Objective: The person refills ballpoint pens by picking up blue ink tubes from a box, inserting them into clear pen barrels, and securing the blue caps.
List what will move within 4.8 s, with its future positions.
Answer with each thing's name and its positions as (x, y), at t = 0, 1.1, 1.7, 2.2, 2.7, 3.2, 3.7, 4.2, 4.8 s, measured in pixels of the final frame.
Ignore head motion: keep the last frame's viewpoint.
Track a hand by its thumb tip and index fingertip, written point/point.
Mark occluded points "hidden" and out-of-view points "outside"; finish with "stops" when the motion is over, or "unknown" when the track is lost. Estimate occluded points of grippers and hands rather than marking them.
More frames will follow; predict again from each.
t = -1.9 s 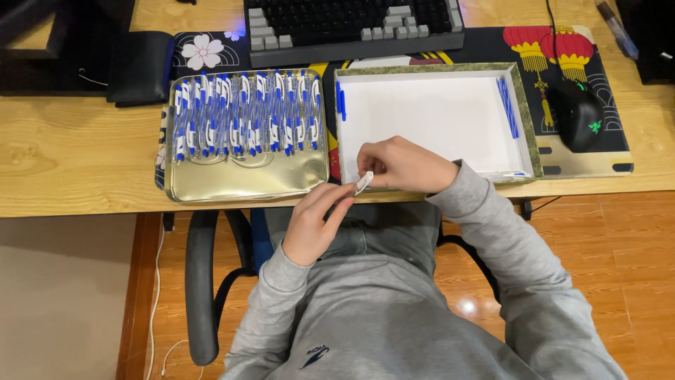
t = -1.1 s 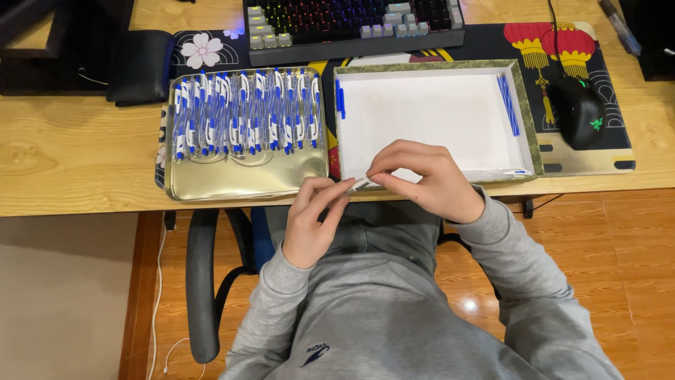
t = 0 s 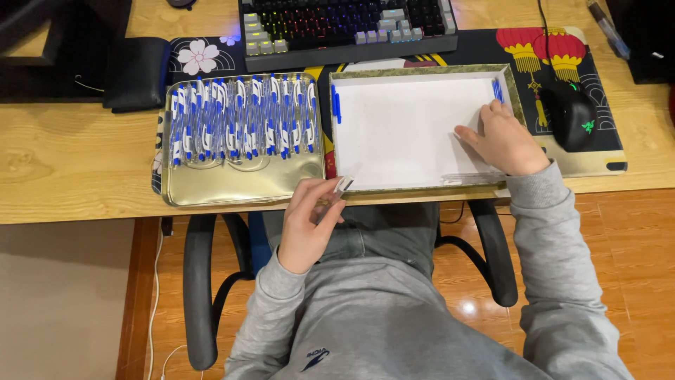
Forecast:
clear pen barrel with white clip: (331, 198) (316, 193) (326, 208) (331, 211) (326, 206) (316, 205) (318, 205) (324, 211) (322, 214)
blue ink tube: (498, 97) (439, 133) (368, 191) (371, 195) (353, 196) hidden hidden hidden hidden
blue pen cap: hidden hidden hidden hidden hidden (337, 108) (347, 110) (383, 139) (352, 197)
left hand: (340, 202)/(340, 179) (328, 192)/(328, 168) (346, 203)/(348, 197) (352, 205)/(353, 200) (347, 203)/(329, 172) (340, 200)/(310, 165) (339, 199)/(315, 166) (342, 202)/(346, 189) (343, 205)/(346, 196)
right hand: (458, 129)/(483, 117) (453, 146)/(450, 135) (391, 190)/(391, 190) (397, 188)/(391, 187) (373, 125)/(356, 86) (362, 123)/(341, 107) (363, 123)/(346, 107) (385, 142)/(371, 128) (358, 199)/(350, 195)

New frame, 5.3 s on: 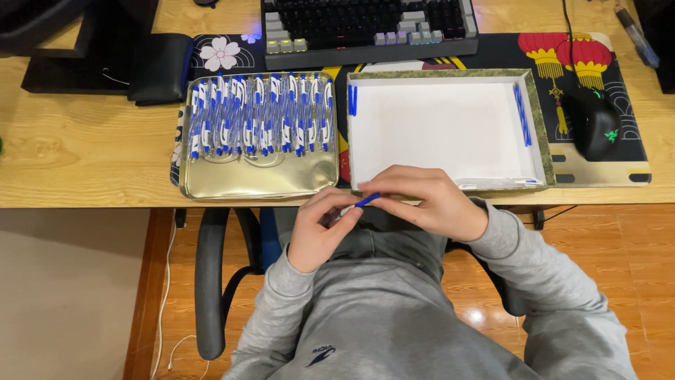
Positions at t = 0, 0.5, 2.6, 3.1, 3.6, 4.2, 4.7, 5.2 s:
clear pen barrel with white clip: (340, 213) (342, 208) (326, 220) (344, 219) (353, 222) (361, 225) (375, 224) (295, 164)
blue pen cap: (367, 199) (350, 201) (317, 195) (320, 204) (331, 206) (351, 213) (322, 162) (290, 106)
left hand: (359, 209)/(362, 201) (356, 206)/(357, 198) (308, 180)/(323, 192) (317, 202)/(338, 202) (321, 199)/(343, 198) (369, 227)/(380, 216) (379, 228)/(379, 211) (295, 159)/(302, 144)
right hand: (373, 199)/(359, 192) (399, 198)/(383, 176) unknown

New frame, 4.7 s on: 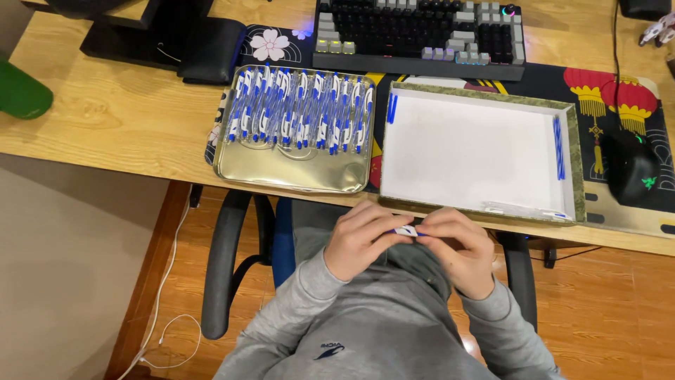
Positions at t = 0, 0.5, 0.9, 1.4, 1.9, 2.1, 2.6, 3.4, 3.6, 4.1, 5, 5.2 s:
clear pen barrel with white clip: (407, 231) (337, 162) (332, 101) (359, 101) hidden hidden hidden hidden hidden hidden hidden hidden
blue pen cap: (363, 164) (343, 106) (324, 54) hidden hidden hidden hidden hidden hidden hidden hidden hidden
empty clear pen barrel with white clip: hidden hidden hidden hidden (514, 202) (514, 208) (526, 196) (408, 175) (415, 180) (456, 189) (532, 160) (577, 167)
left hand: (411, 235)/(415, 219) (339, 156)/(347, 143) (335, 71)/(340, 53) (340, 113)/(355, 92) (344, 113)/(348, 118) (351, 109)/(351, 110) (373, 180)/(379, 164) (377, 198)/(384, 196) (383, 200)/(390, 198) (399, 216)/(408, 199) stops
right hand: (415, 237)/(416, 228) (466, 217)/(466, 192) (513, 203)/(509, 184) (525, 186)/(518, 174) (505, 200)/(505, 198) (510, 211)/(510, 209) (525, 199)/(521, 199) (395, 204)/(386, 193) (390, 211)/(382, 210) (440, 196)/(423, 192) (544, 173)/(529, 154) (565, 173)/(567, 167)

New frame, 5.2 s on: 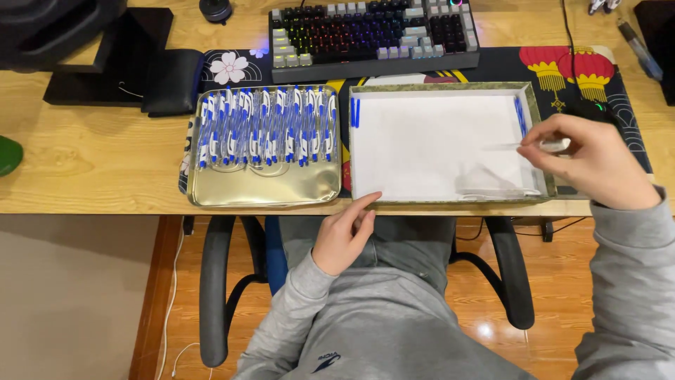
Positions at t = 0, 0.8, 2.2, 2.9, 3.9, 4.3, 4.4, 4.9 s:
empty clear pen barrel with white clip: (533, 146) (490, 178) hidden (490, 187) stops
blue and white ballpoint pen: hidden hidden hidden (214, 140) (238, 162) (258, 172) (259, 172) (290, 184)
blue ink tube: hidden hidden hidden hidden (507, 116) (504, 116) (503, 118) (483, 128)
blue pen cap: hidden hidden hidden hidden (251, 126) (257, 137) (255, 141) hidden
left hand: (370, 215)/(379, 195) (343, 207)/(349, 184) (241, 163)/(225, 152) (238, 164)/(232, 169) (207, 190)/(207, 179) (247, 193)/(234, 159) (252, 192)/(246, 158) (299, 202)/(282, 161)
right hand: (523, 153)/(525, 146) (483, 189)/(480, 176) (383, 140)/(357, 117) (435, 133)/(437, 117) (494, 132)/(499, 122) (492, 134)/(495, 124) (490, 137)/(495, 126) (492, 150)/(491, 140)

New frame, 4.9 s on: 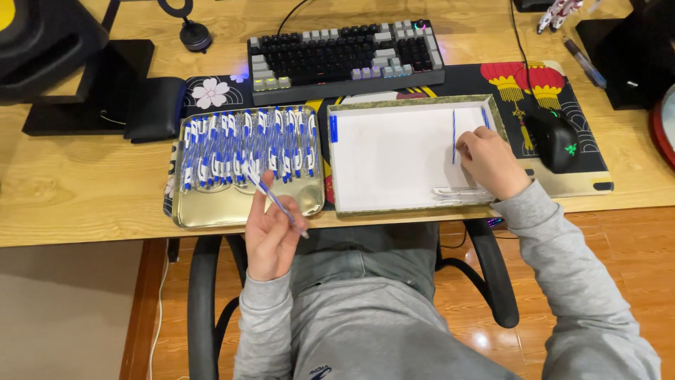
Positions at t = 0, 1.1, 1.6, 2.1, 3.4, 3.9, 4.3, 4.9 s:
blue and white ballpoint pen: (274, 198) (231, 264) (192, 295) (296, 63) (352, 225) (349, 222) (363, 231) (366, 243)
blue ink tube: (454, 137) (443, 130) (448, 89) (454, 30) (396, 230) (391, 242) (409, 222) (422, 209)
blue pen cap: hidden (206, 272) (264, 146) (306, 52) (338, 201) (324, 207) (354, 228) (363, 224)
left hand: (284, 215)/(265, 177) (254, 227)/(274, 219) (200, 184)/(159, 151) (288, 72)/(299, 27) (344, 214)/(346, 201) (340, 219)/(338, 206) (363, 237)/(358, 220) (371, 241)/(364, 226)
right hand: (463, 157)/(461, 147) (449, 158)/(450, 153) unknown

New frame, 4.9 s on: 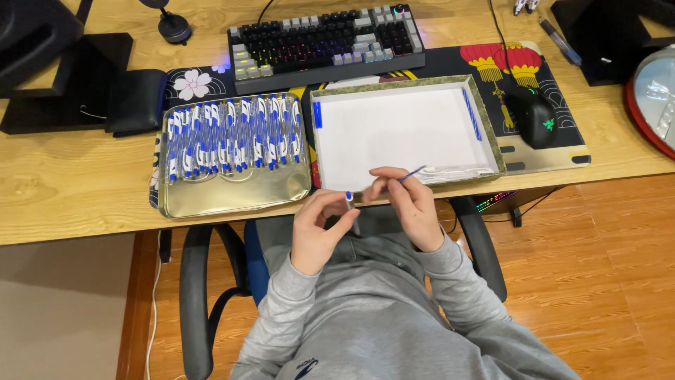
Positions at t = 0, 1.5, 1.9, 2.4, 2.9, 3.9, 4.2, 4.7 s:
blue and white ballpoint pen: (352, 213) (365, 210) (367, 209) (369, 210) (370, 209) (369, 209) (361, 216) (341, 191)
blue ink tube: (405, 176) (391, 122) (337, 108) (329, 111) (320, 117) (324, 112) (330, 115) (355, 174)
blue pen cap: (349, 195) (370, 124) (347, 111) (328, 116) (328, 120) (325, 114) stops
left hand: (357, 211)/(350, 196) (366, 216)/(370, 206) (367, 215)/(370, 204) (368, 215)/(373, 205) (369, 216)/(372, 205) (368, 215)/(373, 203) (359, 211)/(359, 188) (314, 188)/(312, 178)
right hand: (387, 182)/(366, 179) (372, 132)/(370, 124) (345, 117)/(345, 108) (332, 125)/(339, 122) (335, 136)/(336, 128) (328, 127)/(332, 115) (330, 122)/(336, 113) (344, 181)/(336, 175)

